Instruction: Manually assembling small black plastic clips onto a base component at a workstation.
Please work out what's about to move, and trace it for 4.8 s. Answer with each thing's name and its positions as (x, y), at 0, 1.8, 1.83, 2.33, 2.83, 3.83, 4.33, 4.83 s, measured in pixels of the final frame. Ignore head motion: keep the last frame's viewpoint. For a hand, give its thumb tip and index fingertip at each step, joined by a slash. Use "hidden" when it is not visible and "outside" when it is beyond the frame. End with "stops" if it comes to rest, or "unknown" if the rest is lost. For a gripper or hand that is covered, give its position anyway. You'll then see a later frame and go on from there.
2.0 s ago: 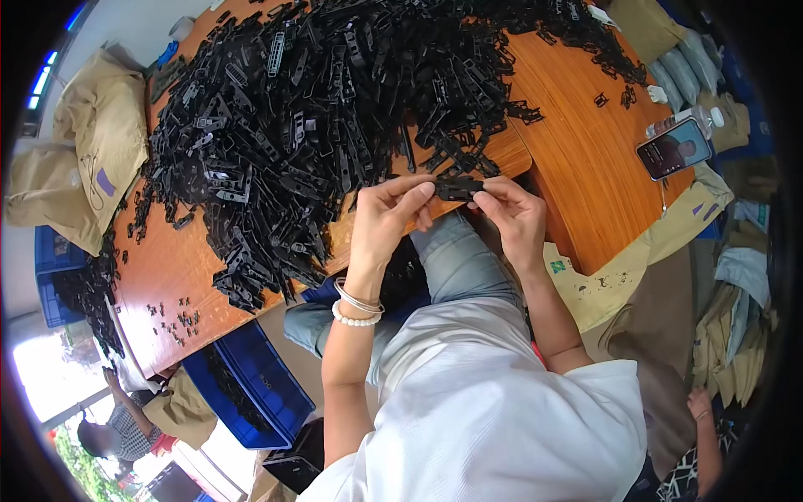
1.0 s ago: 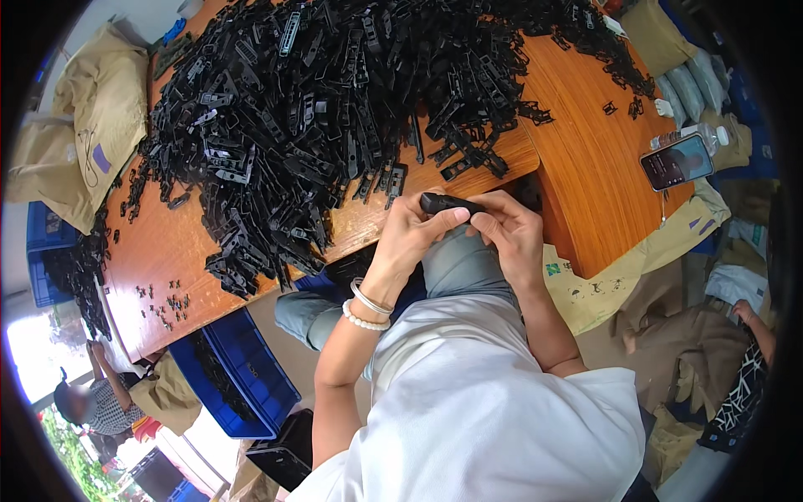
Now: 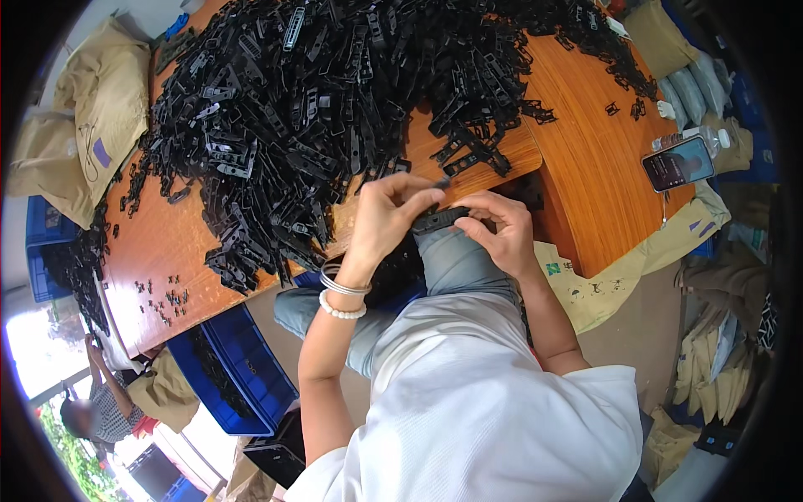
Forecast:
black plastic latch housing: hidden hidden hidden hidden (349, 197) (447, 222) (512, 188) (501, 181)
left hand: (434, 193)/(431, 182) (204, 155)/(202, 154) (205, 153)/(203, 152) (183, 161)/(182, 165) (361, 208)/(350, 180) (428, 211)/(446, 197) (466, 171)/(466, 158) (445, 167)/(446, 159)
right hand: (459, 221)/(457, 204) (430, 248)/(415, 241) (434, 246)/(419, 240) (512, 178)/(509, 174) (517, 136)/(515, 128) (455, 243)/(459, 224) (521, 203)/(523, 193) (517, 188)/(510, 181)

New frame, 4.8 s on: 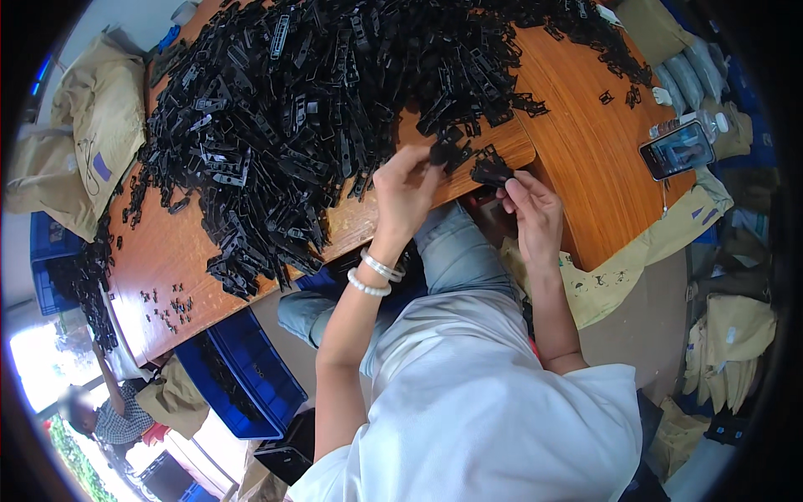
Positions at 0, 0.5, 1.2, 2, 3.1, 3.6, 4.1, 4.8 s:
black plastic latch housing: (493, 177) (463, 186) (428, 201) (455, 198) (447, 183) (427, 219) (414, 232) hidden
long black plastic base: hidden hidden hidden hidden (402, 157) (416, 198) (401, 230) hidden
black slotted plastic lever: (444, 153) (429, 185) hidden hidden hidden hidden hidden hidden
left hand: (437, 166)/(437, 157) (427, 196)/(437, 190) (441, 205)/(440, 207) (416, 130)/(418, 119) (386, 173)/(383, 160) (410, 241)/(410, 194) (409, 251)/(405, 214) (198, 166)/(199, 164)
right hand: (510, 183)/(503, 176) (482, 187)/(474, 186) (458, 201)/(453, 182) (475, 197)/(468, 189) (469, 181)/(461, 171) (451, 218)/(444, 196) (429, 227)/(424, 198) (440, 246)/(426, 240)

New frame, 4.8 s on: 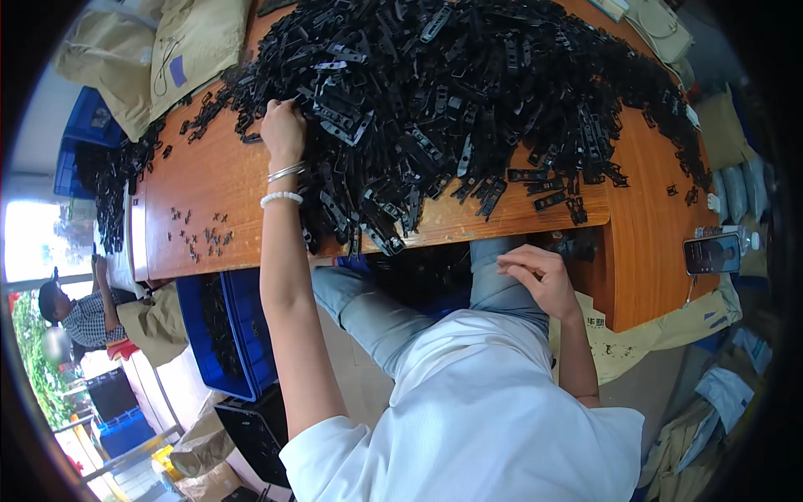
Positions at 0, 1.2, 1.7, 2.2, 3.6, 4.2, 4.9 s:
black plastic latch housing: hidden (485, 220) (519, 242) (529, 245) (540, 230) (523, 224) (538, 222)
black slotted plastic lever: (550, 201) (550, 201) (550, 201) (550, 201) (534, 221) hidden hidden
left hand: (293, 106)/(293, 105) (486, 233)/(482, 202) (510, 258)/(509, 223) (514, 260)/(514, 228) (530, 224)/(531, 235) (539, 225)/(534, 232) (566, 97)/(572, 89)
right hand: (512, 266)/(502, 258) (596, 196)/(598, 182) (550, 250)/(554, 240) (547, 261)/(541, 249) (553, 238)/(554, 239) (549, 228)/(544, 214) (555, 230)/(550, 220)

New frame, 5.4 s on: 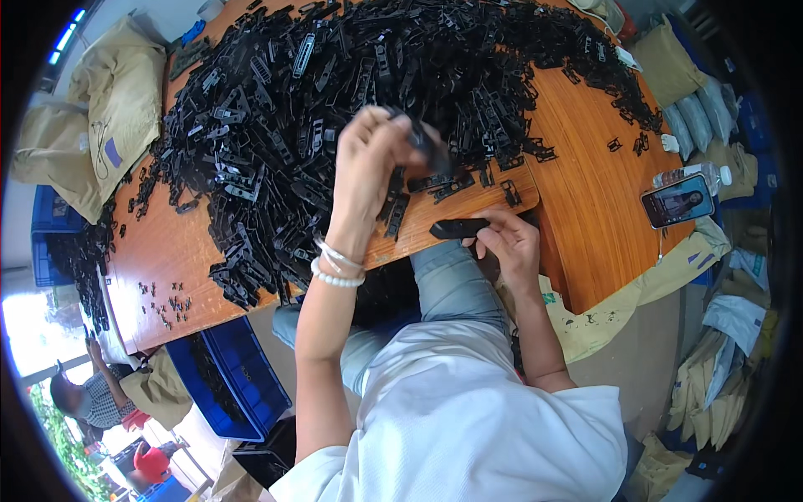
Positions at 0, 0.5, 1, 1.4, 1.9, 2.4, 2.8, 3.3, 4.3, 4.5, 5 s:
black plastic latch housing: (459, 228) (431, 246) (422, 258) (415, 264) (396, 293) hidden hidden hidden hidden hidden hidden
black plastic latch housing: hidden hidden hidden hidden hidden hidden hidden (392, 256) (473, 219) (459, 222) (429, 235)
long black plastic base: (423, 142) (433, 222) (419, 234) (401, 252) hidden hidden hidden hidden hidden hidden hidden
black slotted plastic lever: hidden hidden hidden hidden hidden hidden hidden (391, 213) (408, 208) (395, 218) (415, 234)
small black plastic clip: (511, 193) (511, 193) (511, 193) (511, 193) (511, 193) (511, 193) (511, 193) (458, 234) hidden hidden hidden
left hand: (407, 115)/(408, 123) (431, 252)/(429, 228) (396, 243)/(406, 234) (403, 284)/(397, 248) (360, 275)/(359, 253) (207, 182)/(204, 181) (187, 183)/(186, 186) (372, 251)/(397, 229) (400, 227)/(398, 213) (404, 223)/(396, 206) (408, 236)/(419, 248)
right hand: (481, 228)/(475, 215) (452, 247)/(452, 231) (441, 260)/(440, 242) (418, 261)/(418, 240) (415, 281)/(399, 269) (445, 273)/(435, 267) (495, 223)/(491, 219) (472, 235)/(466, 229) (480, 234)/(475, 225) (472, 233)/(464, 224) (444, 248)/(440, 241)

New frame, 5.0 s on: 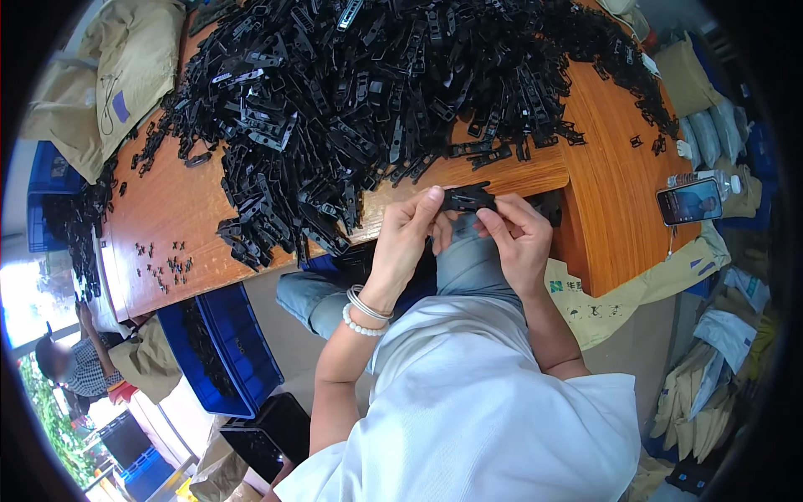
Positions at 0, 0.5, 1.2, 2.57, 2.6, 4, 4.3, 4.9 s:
black plastic latch housing: (469, 200) (446, 220) (468, 205) (425, 239) (422, 245) hidden hidden hidden
black plastic latch housing: hidden hidden hidden hidden hidden hidden (425, 224) (449, 244)
left hand: (449, 198)/(457, 213) (463, 224)/(461, 224) (395, 7)/(378, 13) (413, 250)/(417, 220) (396, 236)/(399, 211) (304, 177)/(287, 151) (416, 228)/(430, 206) (436, 222)/(462, 225)
right hand: (483, 213)/(479, 207) (467, 227)/(465, 209) (490, 208)/(481, 197) (446, 238)/(432, 215) (445, 243)/(430, 223) (525, 162)/(531, 157) (515, 200)/(514, 193) (481, 235)/(469, 231)

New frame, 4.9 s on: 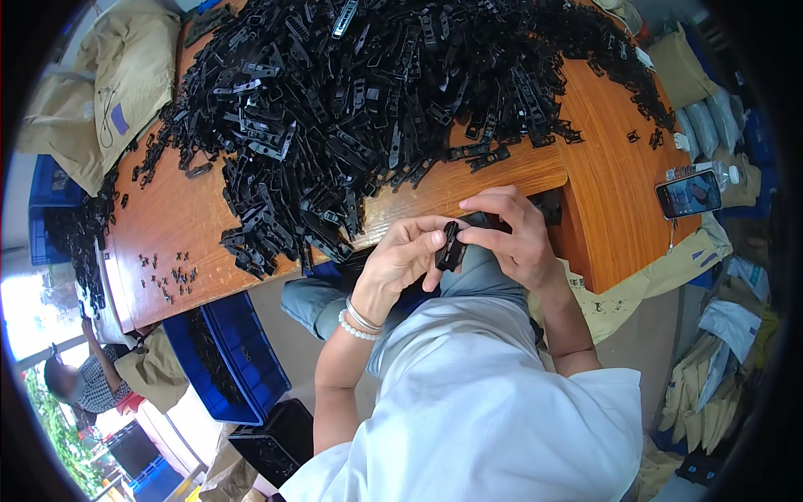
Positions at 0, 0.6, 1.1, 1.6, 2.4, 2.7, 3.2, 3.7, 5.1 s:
black plastic latch housing: (450, 246) (515, 189) (488, 189) (474, 195) (450, 198) (474, 193) (470, 200) (450, 201) (450, 215)
long black plastic base: hidden hidden hidden hidden hidden hidden hidden (341, 77) (436, 199)
left hand: (437, 225)/(463, 227) (467, 179)/(463, 169) (453, 179)/(450, 174) (442, 171)/(452, 208) (461, 201)/(456, 206) (375, 78)/(379, 72) (397, 57)/(394, 53) (319, 68)/(327, 59) (419, 240)/(432, 189)
right hand: (482, 237)/(469, 233) (527, 204)/(525, 192) (506, 195)/(503, 188) (497, 203)/(495, 203) (475, 200)/(470, 183) (495, 193)/(487, 182) (490, 202)/(483, 190) (471, 202)/(463, 191) (469, 217)/(463, 196)

